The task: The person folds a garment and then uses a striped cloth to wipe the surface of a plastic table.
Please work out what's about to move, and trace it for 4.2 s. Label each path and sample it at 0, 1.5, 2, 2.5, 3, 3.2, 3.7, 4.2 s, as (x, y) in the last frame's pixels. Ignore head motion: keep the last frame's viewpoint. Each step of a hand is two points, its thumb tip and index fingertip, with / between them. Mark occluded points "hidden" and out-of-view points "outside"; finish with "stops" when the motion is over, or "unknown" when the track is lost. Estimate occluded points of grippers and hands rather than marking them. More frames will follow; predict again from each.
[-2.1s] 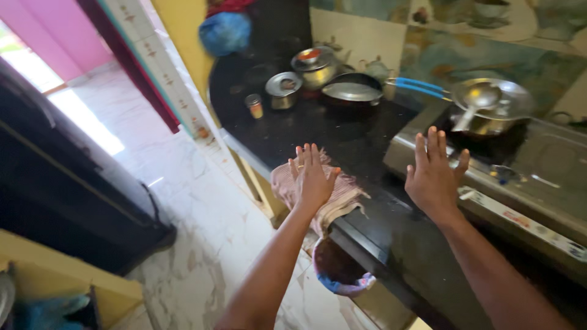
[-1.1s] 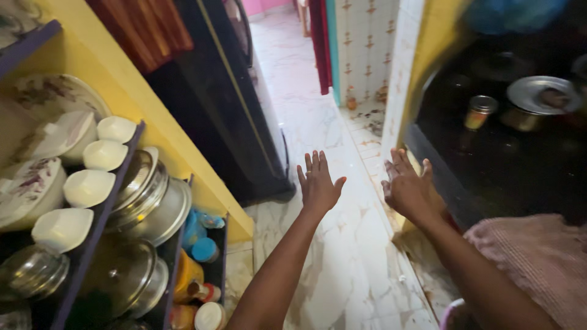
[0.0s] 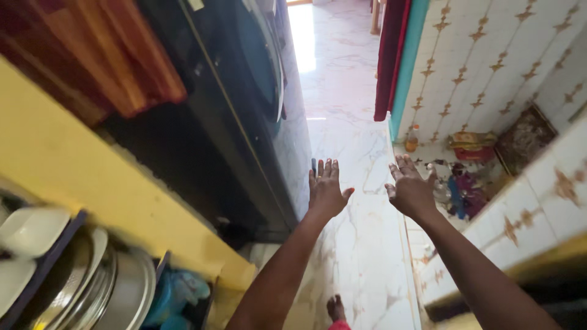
left hand: (352, 189)/(333, 160) (327, 42)/(314, 30) (324, 27)/(315, 17) (312, 7)/outside outside outside outside outside
right hand: (389, 187)/(392, 166) (340, 40)/(341, 29) (335, 21)/(336, 13) (324, 0)/outside outside outside outside outside

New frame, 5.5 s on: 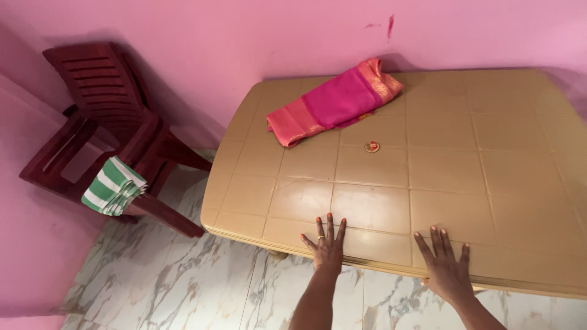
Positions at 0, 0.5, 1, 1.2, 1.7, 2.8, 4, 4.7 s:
tan plastic table: (399, 170) (399, 170) (386, 152) (388, 155) (394, 176) (422, 276) outside outside
left hand: (330, 254)/(343, 216) (329, 250)/(345, 215) (332, 237)/(346, 213) (331, 238)/(344, 215) (334, 272)/(347, 247) outside outside outside
right hand: (423, 282)/(417, 233) (426, 275)/(418, 228) (429, 255)/(412, 228) (427, 261)/(411, 233) (445, 295)/(422, 269) outside outside outside

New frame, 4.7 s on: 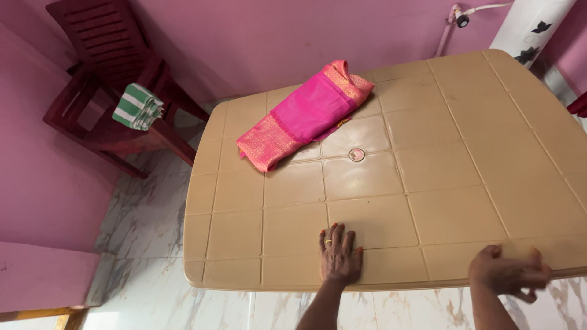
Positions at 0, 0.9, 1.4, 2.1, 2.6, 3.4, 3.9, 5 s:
tan plastic table: (371, 170) (379, 176) (381, 184) (359, 188) stops
pink and orange garment: (306, 115) (306, 115) (306, 115) (306, 115) (306, 115) (284, 133) (291, 156) (260, 262)
left hand: (361, 250)/(352, 233) (365, 265)/(355, 245) (370, 278)/(359, 257) (369, 289)/(358, 266) (346, 243)/(345, 239) (314, 215)/(286, 179) (309, 228)/(300, 212) (289, 232)/(298, 234)
right hand: (495, 254)/(537, 257) (507, 261)/(559, 291) (510, 269)/(582, 293) (395, 239)/(399, 216) (392, 236)/(396, 214) (395, 240)/(397, 218) (398, 238)/(399, 216) (331, 232)/(335, 201)

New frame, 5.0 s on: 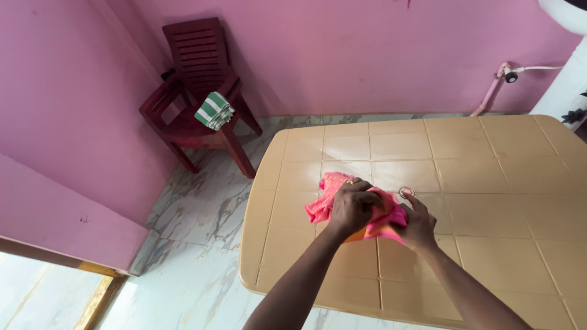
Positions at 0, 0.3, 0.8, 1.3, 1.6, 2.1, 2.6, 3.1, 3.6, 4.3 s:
pink and orange garment: (362, 209) (418, 215) (584, 193) (529, 231) (485, 251) (302, 259) (213, 244) (226, 188) (219, 152) (230, 114)
left hand: (369, 205)/(378, 206) (351, 189)/(364, 187) (408, 187)/(414, 180) (507, 236)/(496, 180) (444, 230)/(460, 194) (284, 215)/(295, 195) (194, 212)/(202, 199) (155, 176)/(145, 162) (154, 149)/(141, 133) (168, 124)/(158, 111)
right hand: (387, 227)/(396, 199) (445, 202)/(441, 192) outside/(582, 158) (557, 203)/(559, 185) (515, 231)/(497, 204) (316, 240)/(312, 209) (219, 237)/(223, 203) (227, 170)/(233, 168) (221, 137)/(229, 136) (229, 100)/(235, 98)

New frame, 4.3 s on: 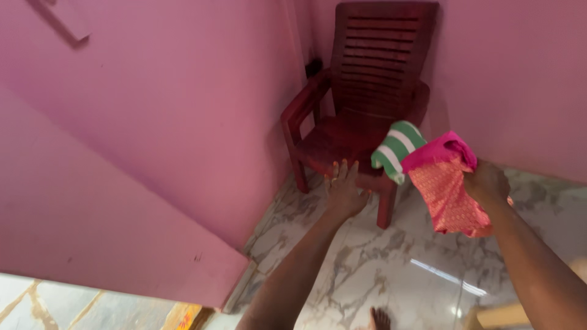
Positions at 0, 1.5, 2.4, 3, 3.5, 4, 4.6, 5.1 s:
pink and orange garment: (448, 183) (414, 135) (425, 145) stops
left hand: (369, 193)/(354, 162) (353, 163)/(342, 143) (366, 250)/(352, 218) outside outside outside outside outside
right hand: (465, 169)/(471, 165) (402, 165)/(402, 147) (415, 262)/(414, 238) outside outside outside outside outside

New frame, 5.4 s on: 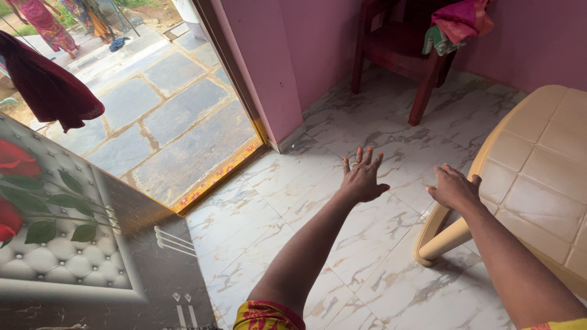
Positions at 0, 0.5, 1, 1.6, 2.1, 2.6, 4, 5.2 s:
left hand: (388, 189)/(380, 153) (304, 166)/(297, 134) (265, 156)/(257, 129) (254, 122)/(246, 100) (218, 94)/(213, 75) (209, 76)/(208, 60) (197, 63)/(204, 52) (229, 31)/(234, 22)
right hand: (431, 189)/(440, 167) (350, 164)/(359, 145) (313, 152)/(322, 135) (290, 119)/(298, 104) (254, 94)/(262, 83) (241, 82)/(251, 72) (213, 69)/(225, 65) (245, 37)/(254, 33)

